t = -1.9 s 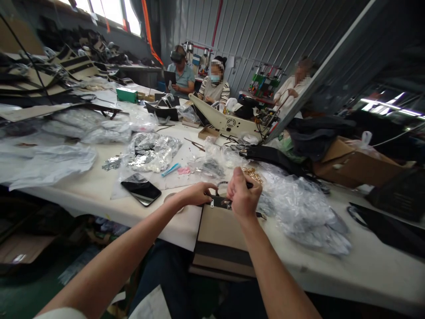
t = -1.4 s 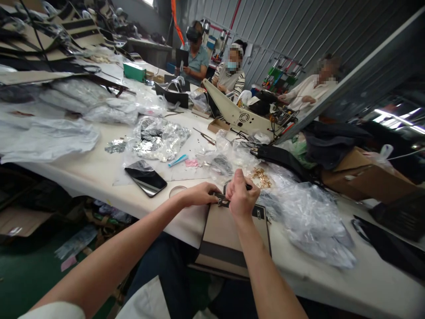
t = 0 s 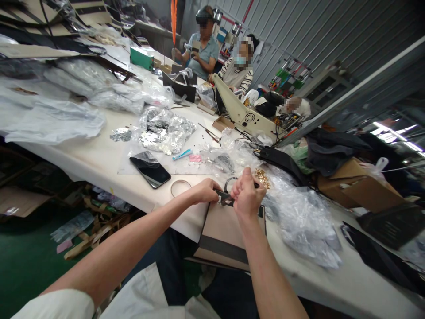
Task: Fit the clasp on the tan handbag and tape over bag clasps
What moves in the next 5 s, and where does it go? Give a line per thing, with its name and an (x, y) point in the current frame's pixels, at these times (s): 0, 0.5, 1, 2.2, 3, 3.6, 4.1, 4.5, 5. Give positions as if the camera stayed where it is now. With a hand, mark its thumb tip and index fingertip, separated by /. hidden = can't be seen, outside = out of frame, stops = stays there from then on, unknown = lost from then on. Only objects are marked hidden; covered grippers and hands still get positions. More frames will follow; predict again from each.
long flat black hand tool: (251, 187) (229, 186) (244, 205) (262, 199) (250, 202) (252, 200) (255, 206) (250, 202) (252, 207)
left hand: (216, 200)/(223, 199) (216, 200)/(221, 200) (219, 199)/(226, 196) (232, 207)/(216, 206) (223, 203)/(214, 203) (224, 206)/(220, 204) (222, 202)/(217, 203) (221, 203)/(215, 204) (225, 206)/(218, 203)
right hand: (247, 166)/(243, 188) (229, 152)/(232, 171) (261, 171)/(259, 195) (258, 181)/(249, 202) (247, 183)/(239, 203) (253, 179)/(245, 201) (252, 185)/(244, 206) (247, 183)/(238, 203) (250, 188)/(240, 207)

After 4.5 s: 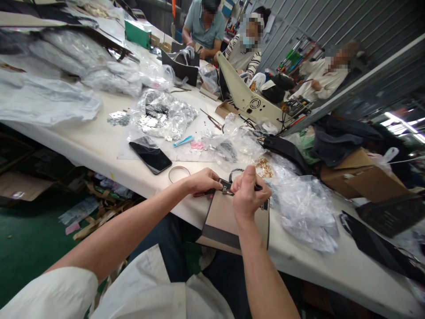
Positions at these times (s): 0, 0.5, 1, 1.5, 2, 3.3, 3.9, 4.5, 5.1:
tan handbag with black trim: (229, 220) (229, 221) (228, 221) (228, 221) (229, 224) (229, 225) (230, 223) (231, 223) (238, 224)
long flat black hand tool: (253, 188) (252, 192) (252, 193) (237, 195) (242, 190) (246, 180) (268, 197) (279, 187) (305, 236)
left hand: (222, 189)/(216, 191) (227, 192)/(219, 189) (226, 192)/(215, 187) (223, 195)/(216, 192) (223, 191)/(217, 193) (223, 191)/(218, 193) (225, 190)/(219, 191) (226, 190)/(217, 192) (231, 190)/(219, 191)
right hand: (252, 168)/(240, 189) (255, 172)/(242, 193) (252, 173)/(240, 194) (247, 177)/(236, 196) (252, 168)/(244, 191) (245, 157)/(239, 179) (256, 162)/(246, 185) (260, 157)/(252, 181) (268, 189)/(277, 204)

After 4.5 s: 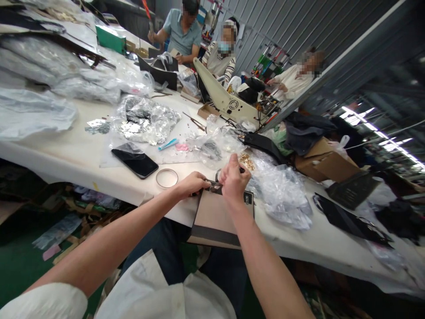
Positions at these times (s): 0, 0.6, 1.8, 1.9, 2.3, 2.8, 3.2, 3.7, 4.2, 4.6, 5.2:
tan handbag with black trim: (220, 215) (224, 215) (222, 192) (219, 190) (218, 190) (222, 214) (219, 210) (219, 195) (218, 201) (222, 212) (229, 208)
long flat black hand tool: (240, 170) (266, 213) hidden hidden (260, 206) stops
left hand: (213, 186)/(205, 188) (217, 186)/(207, 188) (212, 183)/(203, 185) (210, 181)/(201, 184) (210, 181)/(198, 183) (219, 181)/(206, 187) (216, 177)/(208, 178) (214, 176)/(206, 181) (215, 175)/(210, 178) (212, 173)/(209, 173) (120, 204)/(117, 206)
right hand: (237, 152)/(234, 174) (251, 181)/(260, 194) unknown

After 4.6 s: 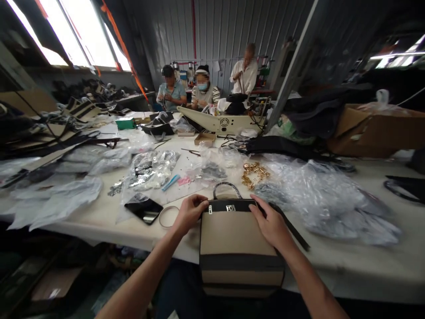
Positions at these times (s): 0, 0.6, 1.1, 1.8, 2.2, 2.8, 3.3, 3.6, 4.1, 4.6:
long beige tape strip: hidden (150, 268) (158, 256) (153, 268) (146, 272) (153, 265) (192, 263) (202, 264) (224, 232) (226, 209)
left hand: (208, 201)/(207, 201) (127, 259)/(130, 260) (145, 252)/(157, 256) (149, 255)/(160, 258) (145, 262)/(149, 277) (150, 275)/(153, 299) (193, 280)/(181, 301) (203, 282)/(202, 297) (223, 239)/(215, 262) (220, 210)/(214, 217)

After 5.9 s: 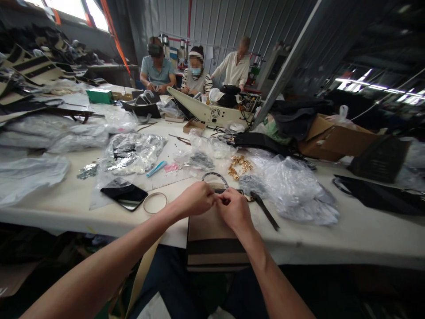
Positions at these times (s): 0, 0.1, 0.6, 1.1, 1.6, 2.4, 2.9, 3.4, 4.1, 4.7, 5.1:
long beige tape strip: (215, 197) (153, 251) (208, 213) (206, 214) (201, 212) (197, 206) (197, 210) (197, 209) (202, 220) (241, 231) (251, 218)
left hand: (217, 196)/(210, 205) (218, 180)/(209, 192) (208, 217)/(206, 230) (210, 216)/(207, 230) (203, 214)/(207, 231) (203, 210)/(206, 222) (201, 211)/(206, 224) (201, 214)/(205, 227) (211, 230)/(213, 244) (246, 239)/(246, 260) (254, 228)/(259, 247)
right hand: (217, 196)/(217, 203) (218, 196)/(216, 203) (215, 211)/(212, 194) (214, 216)/(212, 212) (206, 200)/(204, 205) (198, 194)/(196, 200) (197, 199)/(195, 203) (196, 199)/(198, 208) (219, 208)/(213, 206) (243, 230)/(241, 227) (255, 201)/(253, 205)

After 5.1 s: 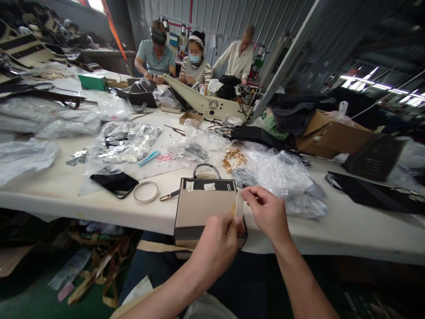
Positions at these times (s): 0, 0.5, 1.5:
left hand: (240, 217)/(243, 235) (240, 207)/(246, 220) (238, 207)/(247, 217)
right hand: (244, 192)/(242, 196) (233, 183)/(231, 188) (233, 189)/(231, 191)

